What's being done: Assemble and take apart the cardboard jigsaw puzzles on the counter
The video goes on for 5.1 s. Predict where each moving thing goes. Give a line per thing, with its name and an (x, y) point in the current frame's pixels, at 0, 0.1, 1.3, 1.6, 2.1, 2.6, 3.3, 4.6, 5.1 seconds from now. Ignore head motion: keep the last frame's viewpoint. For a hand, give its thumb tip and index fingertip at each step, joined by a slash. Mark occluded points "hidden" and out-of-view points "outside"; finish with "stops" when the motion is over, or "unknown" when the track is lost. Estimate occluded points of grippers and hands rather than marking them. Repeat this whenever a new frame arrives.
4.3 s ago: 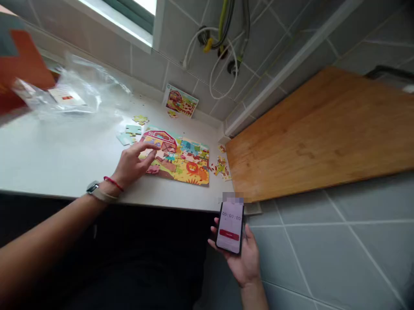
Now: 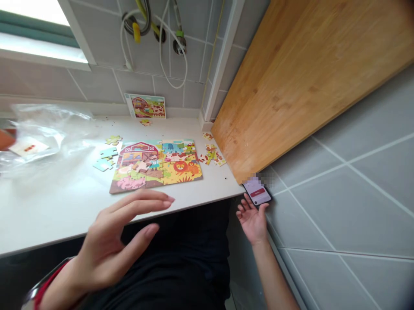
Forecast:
black smartphone: (257, 192) (256, 192) (252, 186) stops
right hand: (267, 202)/(247, 196) (266, 202)/(247, 195) (261, 200)/(247, 200) (258, 196)/(243, 204) (259, 193)/(242, 202) (247, 195)/(235, 209) (218, 180)/(209, 192) unknown

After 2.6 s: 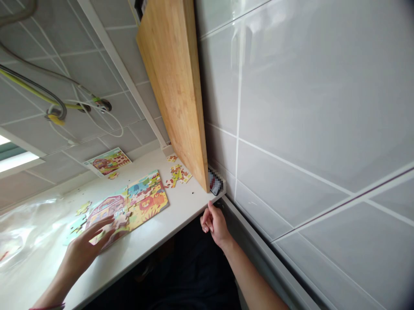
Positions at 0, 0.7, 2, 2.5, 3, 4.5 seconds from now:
cow-patterned puzzle piece: hidden hidden (133, 223) (137, 225) (141, 212) (139, 197)
right hand: (210, 201)/(204, 223) (164, 205)/(164, 220) unknown

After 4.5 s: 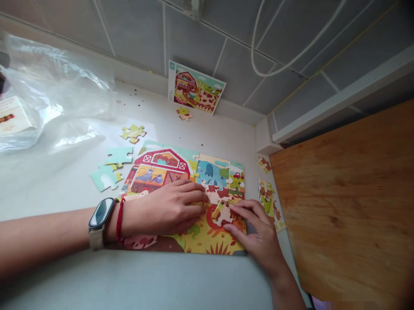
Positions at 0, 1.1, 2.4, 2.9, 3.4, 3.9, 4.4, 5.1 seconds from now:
cow-patterned puzzle piece: (223, 211) (219, 211) (216, 216) (215, 214) (217, 213) (217, 213) (216, 214) (221, 215)
left hand: (200, 217)/(204, 219) (198, 216)/(203, 215) (199, 216)/(210, 214) (198, 215)/(208, 213) (198, 216)/(209, 213) (199, 215)/(208, 214) (196, 202)/(215, 189) (201, 231)/(218, 213)
right hand: (229, 222)/(229, 205) (233, 226)/(231, 221) (222, 229)/(221, 212) (223, 224)/(218, 213) (241, 217)/(237, 207) (234, 219)/(234, 209) (221, 229)/(224, 208) (213, 214)/(233, 196)

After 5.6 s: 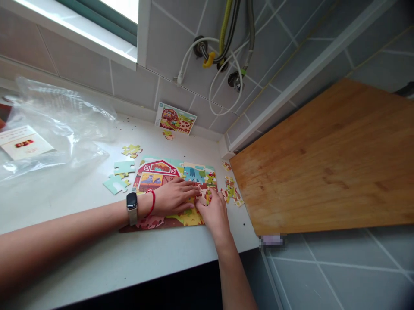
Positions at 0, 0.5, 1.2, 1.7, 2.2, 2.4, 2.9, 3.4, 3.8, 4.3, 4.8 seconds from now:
cow-patterned puzzle piece: (205, 198) (205, 212) (202, 208) stops
brown-spotted puzzle piece: (224, 195) (224, 195) (224, 195) (223, 194) (226, 194) (225, 190) (213, 186) (212, 189) stops
right hand: (199, 200)/(208, 187) (205, 210)/(208, 206) (226, 199)/(223, 188) (225, 200)/(224, 190) (225, 198)/(227, 196) (226, 189)/(225, 187) (211, 188)/(210, 183) (211, 192)/(210, 184) (212, 191)/(208, 185) (211, 192)/(209, 183) (210, 191)/(211, 183)

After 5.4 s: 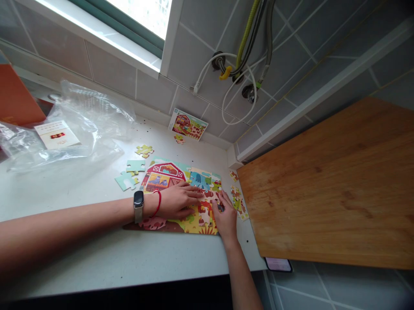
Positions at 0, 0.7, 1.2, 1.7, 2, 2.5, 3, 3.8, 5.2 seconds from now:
cow-patterned puzzle piece: (205, 217) (205, 217) (205, 217) (205, 217) (205, 217) (207, 217) (208, 209) stops
right hand: (215, 200)/(216, 192) (214, 201)/(223, 190) (217, 201)/(225, 190) (221, 202)/(226, 190) (225, 204)/(223, 195) (205, 225)/(208, 211) (209, 212)/(207, 207) (211, 213)/(208, 208) (201, 216)/(210, 206)

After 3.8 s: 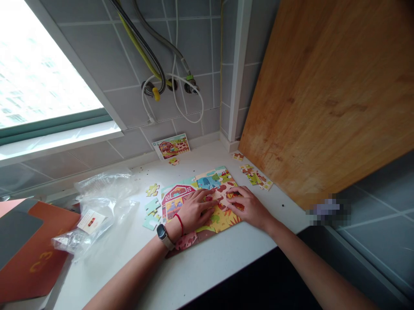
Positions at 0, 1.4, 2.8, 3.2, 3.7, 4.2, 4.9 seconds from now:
cow-patterned puzzle piece: (225, 202) (226, 204) (239, 199) (235, 199) stops
yellow-green puzzle piece: (247, 171) (247, 171) (247, 171) (247, 171) (247, 171) (245, 166) (239, 167)
right hand: (229, 203)/(224, 202) (224, 211)/(226, 198) (236, 202)/(237, 194) (236, 203)/(232, 197) (253, 183)/(252, 174) (244, 171)/(244, 163) (238, 174)/(238, 163)

